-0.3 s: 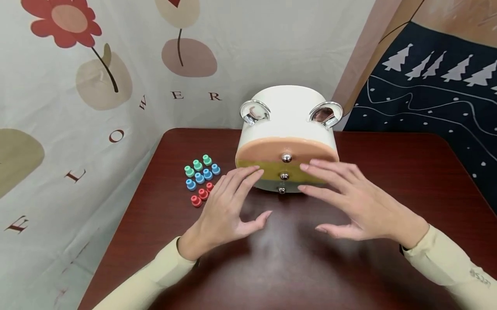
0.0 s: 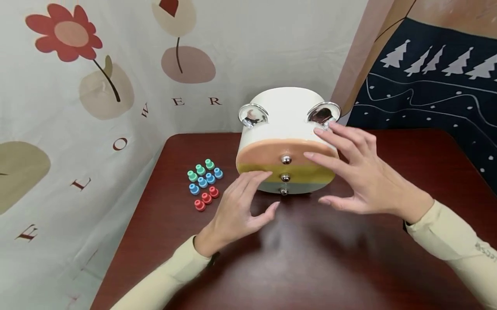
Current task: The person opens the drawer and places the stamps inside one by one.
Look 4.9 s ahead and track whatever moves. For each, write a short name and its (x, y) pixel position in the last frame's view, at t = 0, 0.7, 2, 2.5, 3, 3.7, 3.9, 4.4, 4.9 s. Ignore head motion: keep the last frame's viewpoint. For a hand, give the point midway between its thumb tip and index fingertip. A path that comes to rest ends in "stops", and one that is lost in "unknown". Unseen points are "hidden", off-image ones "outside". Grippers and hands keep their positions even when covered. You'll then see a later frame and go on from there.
peach drawer with silver knob: (286, 153) (286, 153) (288, 155) (289, 168) (289, 179) stops
left hand: (267, 188) (275, 171) (282, 167) (284, 191) (284, 212) (279, 226) (268, 227) (247, 220) (225, 203)
right hand: (307, 178) (311, 128) (303, 121) stops

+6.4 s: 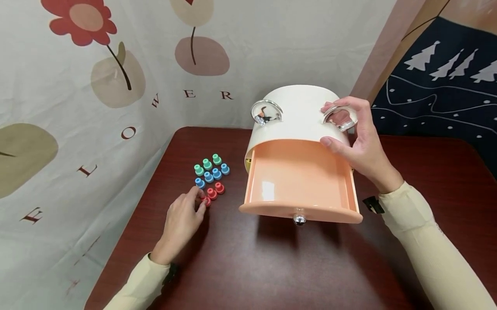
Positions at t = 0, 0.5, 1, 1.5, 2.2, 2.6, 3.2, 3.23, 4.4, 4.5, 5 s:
small red stamp: (206, 201) (206, 204) (211, 196) (221, 187) (248, 173) (261, 174) (270, 176) stops
left hand: (197, 201) (197, 205) (201, 199) (213, 189) (236, 174) (252, 175) (262, 176) (263, 176) (231, 168) (223, 167) (202, 172)

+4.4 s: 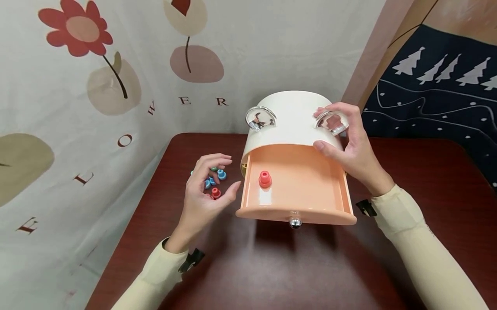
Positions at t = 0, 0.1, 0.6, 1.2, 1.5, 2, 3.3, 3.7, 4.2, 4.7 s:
small red stamp: (209, 198) (209, 198) (209, 198) (209, 198) (209, 198) (211, 199) (215, 209) (211, 202) (214, 196) (228, 180)
left hand: (227, 173) (219, 172) (198, 178) (196, 191) (198, 196) (200, 198) (205, 207) (201, 200) (203, 193) (215, 177)

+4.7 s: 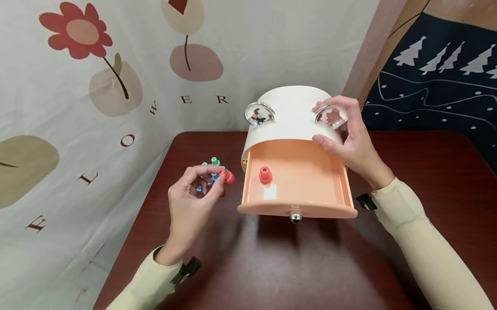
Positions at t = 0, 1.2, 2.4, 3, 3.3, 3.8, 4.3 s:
small red stamp: (228, 177) (273, 163) (290, 174) stops
left hand: (216, 174) (263, 159) (285, 173) (277, 169) (259, 168) (238, 167) (216, 163)

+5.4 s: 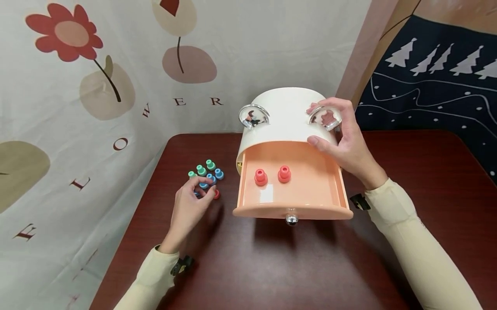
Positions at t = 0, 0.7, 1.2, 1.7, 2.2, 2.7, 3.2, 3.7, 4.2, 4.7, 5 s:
small red stamp: (217, 194) (214, 193) (216, 193) (219, 200) (221, 200) (215, 191) (220, 184) (235, 186) (255, 188) (268, 191) (273, 191)
left hand: (206, 186) (205, 193) (208, 196) (210, 199) (211, 198) (205, 189) (208, 182) (222, 182) (243, 188) (255, 191) (262, 190)

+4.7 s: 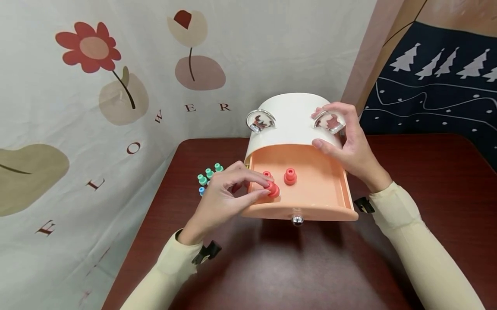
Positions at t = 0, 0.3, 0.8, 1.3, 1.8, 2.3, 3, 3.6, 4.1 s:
peach drawer with silver knob: (298, 185) (298, 185) (298, 185) (298, 185) (298, 185) (298, 185) (298, 185) (298, 181) (296, 175)
small red stamp: (273, 189) (278, 190) (281, 188) stops
left hand: (261, 191) (268, 191) (274, 190) (273, 187) (254, 179) (254, 214) (289, 227) (291, 216) (289, 200)

